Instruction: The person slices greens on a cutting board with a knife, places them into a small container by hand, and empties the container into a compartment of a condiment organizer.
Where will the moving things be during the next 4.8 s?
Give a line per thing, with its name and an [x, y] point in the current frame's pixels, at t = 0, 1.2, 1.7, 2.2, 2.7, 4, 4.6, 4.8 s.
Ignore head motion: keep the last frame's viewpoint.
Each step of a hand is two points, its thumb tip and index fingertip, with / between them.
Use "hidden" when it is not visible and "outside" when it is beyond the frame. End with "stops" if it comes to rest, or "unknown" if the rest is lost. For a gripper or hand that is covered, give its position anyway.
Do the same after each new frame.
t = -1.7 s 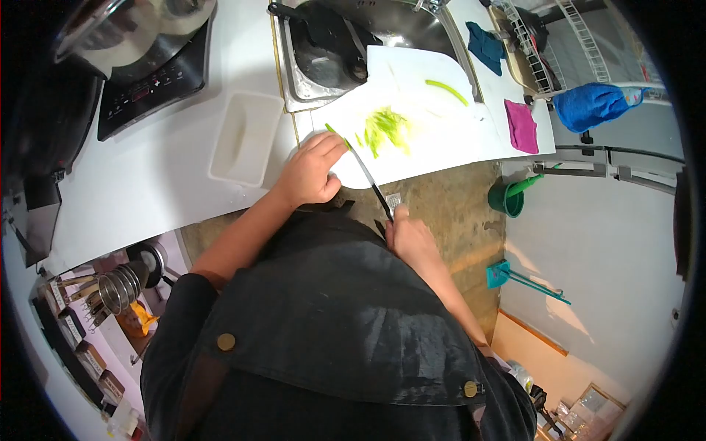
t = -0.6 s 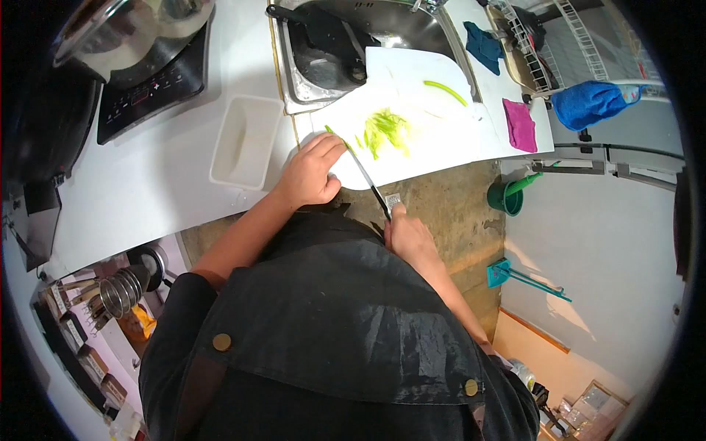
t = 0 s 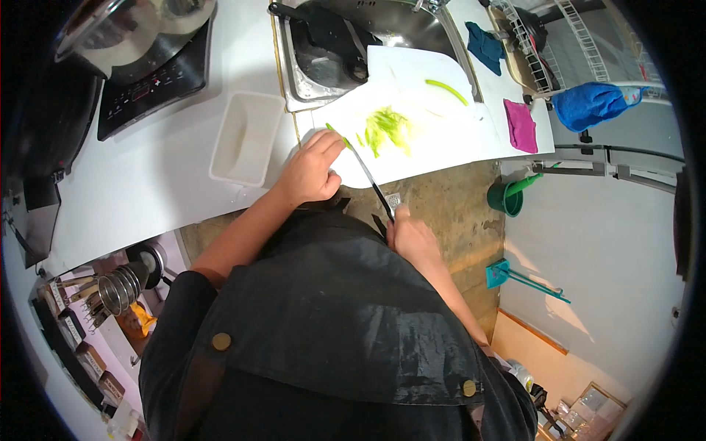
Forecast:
black-handled kitchen knife: [375, 186] [372, 185] [368, 184] [370, 178] [382, 177] [377, 183] [364, 172] [378, 194]
right hand: [393, 224]/[402, 223] [390, 219]/[398, 218] [385, 225]/[394, 222] [383, 214]/[394, 213] [392, 212]/[402, 212] [395, 220]/[403, 219] [384, 207]/[387, 205] [403, 234]/[409, 233]

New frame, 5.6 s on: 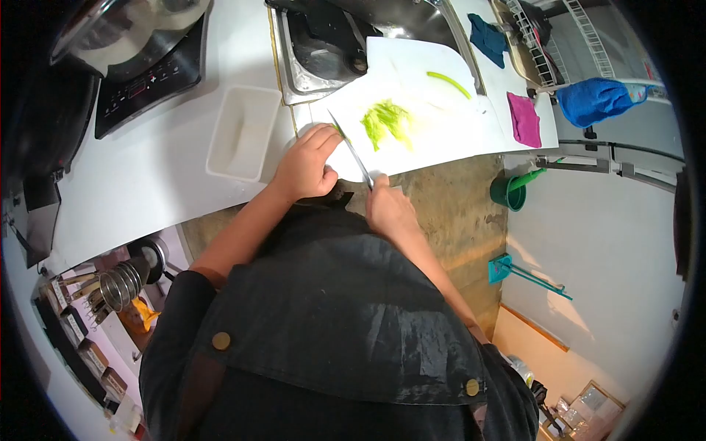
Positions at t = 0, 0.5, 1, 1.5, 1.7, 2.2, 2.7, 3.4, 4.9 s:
black-handled kitchen knife: [357, 159] [368, 177] [358, 162] [373, 176] [366, 176] [357, 162] [372, 185] [365, 174] [375, 167]
left hand: [326, 165]/[341, 138] [323, 163]/[337, 137] [323, 164]/[338, 136] [320, 165]/[336, 138] [321, 166]/[337, 138] [324, 163]/[332, 130] [322, 166]/[333, 132] [322, 165]/[331, 132] [315, 161]/[325, 140]
right hand: [380, 199]/[382, 193] [384, 215]/[394, 213] [378, 200]/[384, 200] [388, 218]/[397, 216] [381, 211]/[391, 211] [378, 199]/[382, 195] [393, 224]/[401, 223] [380, 206]/[389, 206] [390, 205]/[398, 201]

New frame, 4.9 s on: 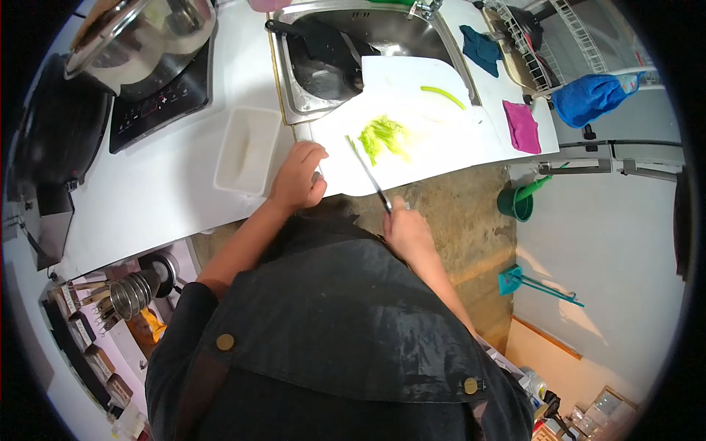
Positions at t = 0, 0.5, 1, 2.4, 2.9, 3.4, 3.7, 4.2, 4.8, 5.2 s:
black-handled kitchen knife: [373, 181] [393, 181] [384, 197] [382, 175] [387, 181] [394, 191] [396, 193] [396, 196] [395, 193] [399, 199]
long curved green vegetable: [445, 94] [445, 94] [449, 93] [338, 148] stops
left hand: [316, 176]/[324, 156] [400, 126]/[411, 109] [440, 92]/[443, 90] [348, 170]/[359, 163] [347, 171]/[358, 163] [349, 168]/[364, 160] [348, 169]/[364, 161] [348, 169]/[363, 161] [346, 170]/[363, 159] [343, 174]/[362, 161]
right hand: [389, 217]/[397, 213] [404, 210]/[413, 204] [399, 224]/[402, 212] [400, 217]/[397, 183] [403, 229]/[400, 194] [414, 244]/[410, 206] [421, 240]/[413, 206] [417, 243]/[414, 211] [416, 237]/[410, 204] [420, 247]/[416, 212]

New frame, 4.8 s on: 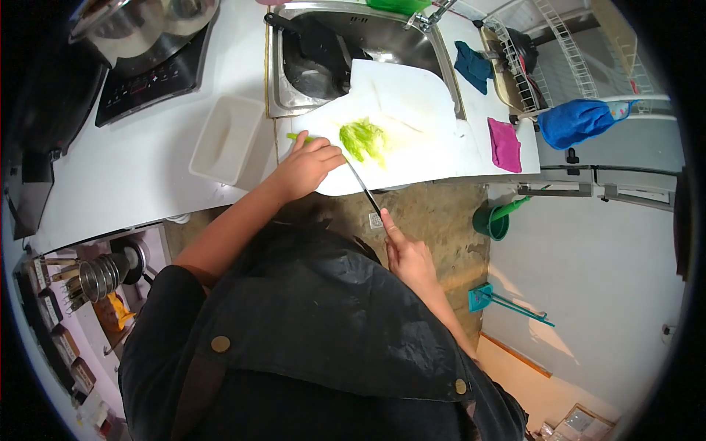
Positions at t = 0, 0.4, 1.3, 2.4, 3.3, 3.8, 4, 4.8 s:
black-handled kitchen knife: [370, 196] [373, 202] [374, 201] [371, 205] [371, 206] [363, 194] [357, 184] [359, 188]
right hand: [386, 243]/[384, 208] [390, 253]/[389, 217] [392, 252]/[389, 217] [392, 254]/[388, 219] [390, 256]/[389, 219] [381, 243]/[378, 206] [375, 232]/[370, 196] [377, 233]/[373, 197]

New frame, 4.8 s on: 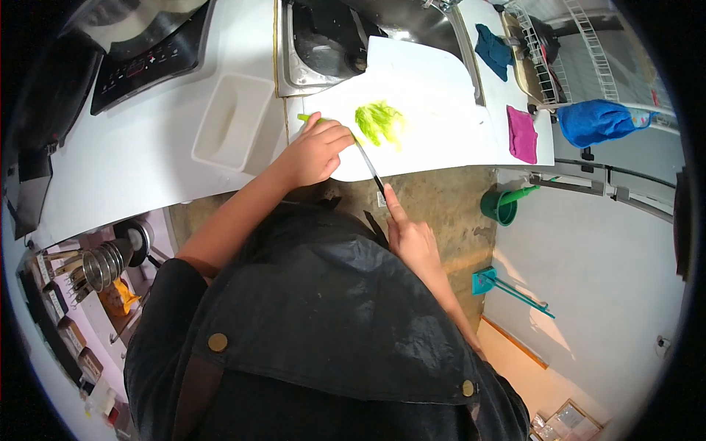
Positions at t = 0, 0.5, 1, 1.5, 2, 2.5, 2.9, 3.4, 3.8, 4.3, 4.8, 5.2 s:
black-handled kitchen knife: [375, 174] [384, 183] [366, 164] [373, 175] [379, 193] [372, 173] [377, 190] [371, 175] [378, 192] [364, 165] [370, 174] [359, 157]
right hand: [392, 222]/[389, 184] [400, 236]/[400, 197] [384, 215]/[380, 177] [390, 228]/[387, 188] [393, 242]/[394, 205] [390, 223]/[387, 186] [392, 242]/[393, 204] [384, 222]/[384, 183] [395, 244]/[395, 205] [384, 216]/[379, 177] [386, 225]/[385, 186] [378, 206]/[372, 167]

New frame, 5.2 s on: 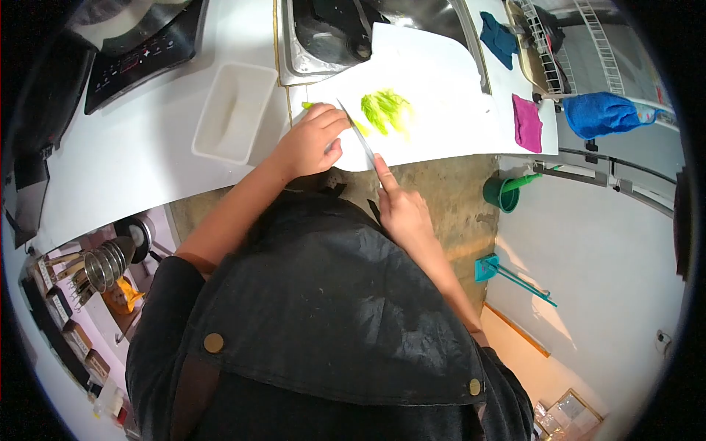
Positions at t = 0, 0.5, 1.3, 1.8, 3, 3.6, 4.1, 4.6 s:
black-handled kitchen knife: [365, 147] [374, 161] [378, 163] [367, 153] [371, 161] [380, 180] [370, 159] [366, 163]
left hand: [336, 142]/[350, 125] [335, 143]/[347, 125] [333, 142]/[344, 124] [332, 142]/[343, 123] [329, 142]/[340, 121] [330, 141]/[338, 122] [329, 141]/[339, 121] [323, 125]/[330, 118]
right hand: [386, 196]/[379, 157] [391, 211]/[389, 172] [398, 216]/[394, 176] [389, 202]/[381, 166] [392, 211]/[388, 171] [403, 233]/[400, 193] [389, 205]/[382, 165] [384, 212]/[381, 173]

